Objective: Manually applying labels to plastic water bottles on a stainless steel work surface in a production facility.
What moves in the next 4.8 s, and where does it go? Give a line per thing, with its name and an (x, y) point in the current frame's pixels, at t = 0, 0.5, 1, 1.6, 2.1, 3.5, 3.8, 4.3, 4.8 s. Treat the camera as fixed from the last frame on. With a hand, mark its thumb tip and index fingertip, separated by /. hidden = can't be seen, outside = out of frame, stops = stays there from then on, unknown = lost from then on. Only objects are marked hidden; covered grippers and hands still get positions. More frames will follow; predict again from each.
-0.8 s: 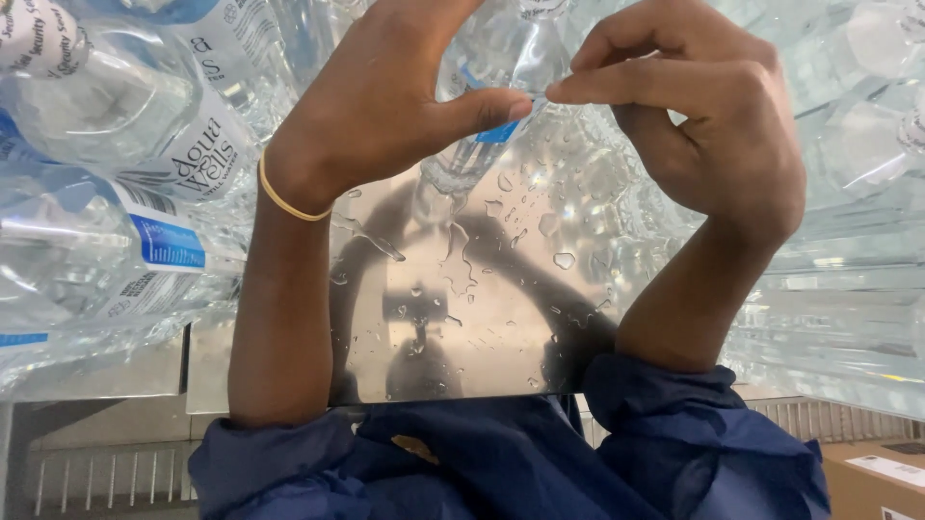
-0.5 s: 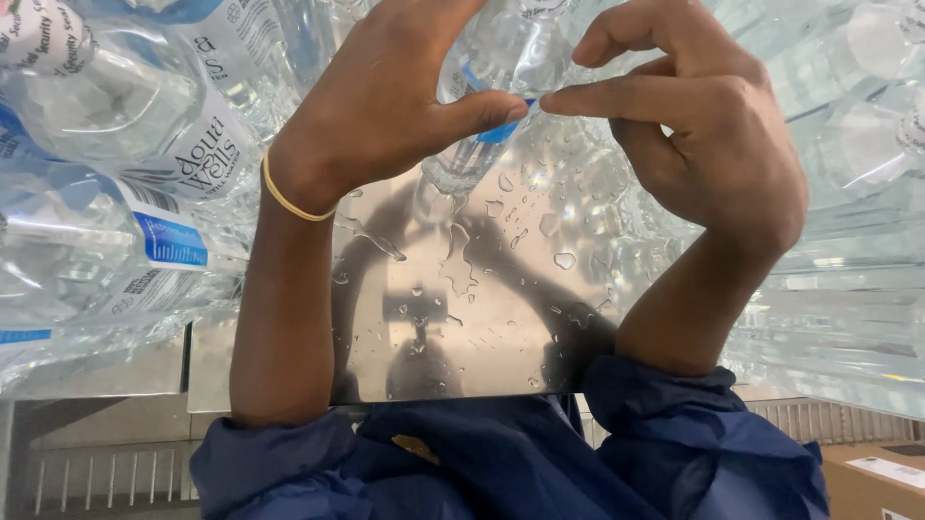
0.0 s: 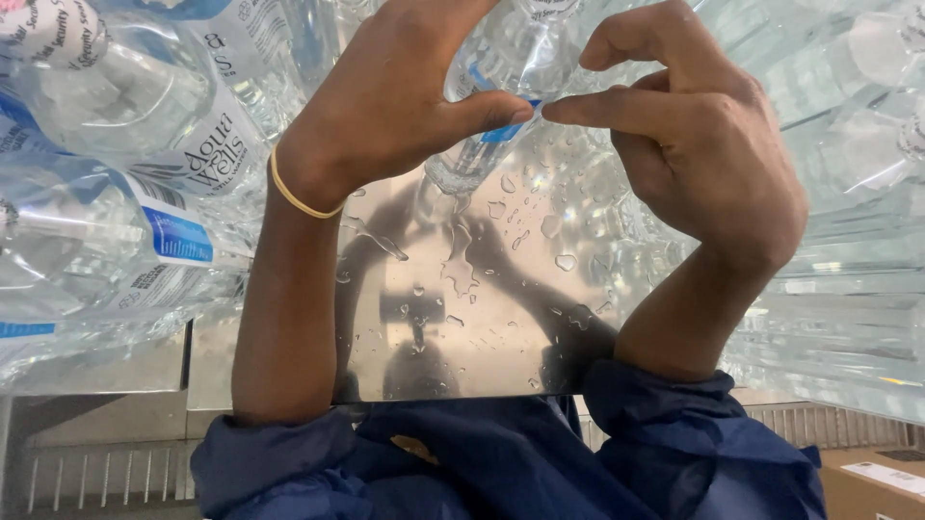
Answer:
clear water bottle with blue label: (503, 84) (517, 90) (494, 98) (521, 97) (520, 92) (511, 99) (513, 97) (519, 96) (518, 108)
left hand: (545, 112)/outside (568, 47)/outside (447, 56)/(487, 15) (475, 153)/outside (482, 144)/(473, 44) (531, 159)/outside (518, 147)/outside (545, 151)/outside (547, 164)/outside
right hand: (623, 82)/(552, 107) (570, 107)/(581, 34) (528, 35)/(558, 13) (590, 30)/(558, 1) (591, 25)/(565, 16) (527, 152)/(560, 42) (512, 150)/(552, 17) (537, 146)/(565, 50) (553, 135)/(560, 41)

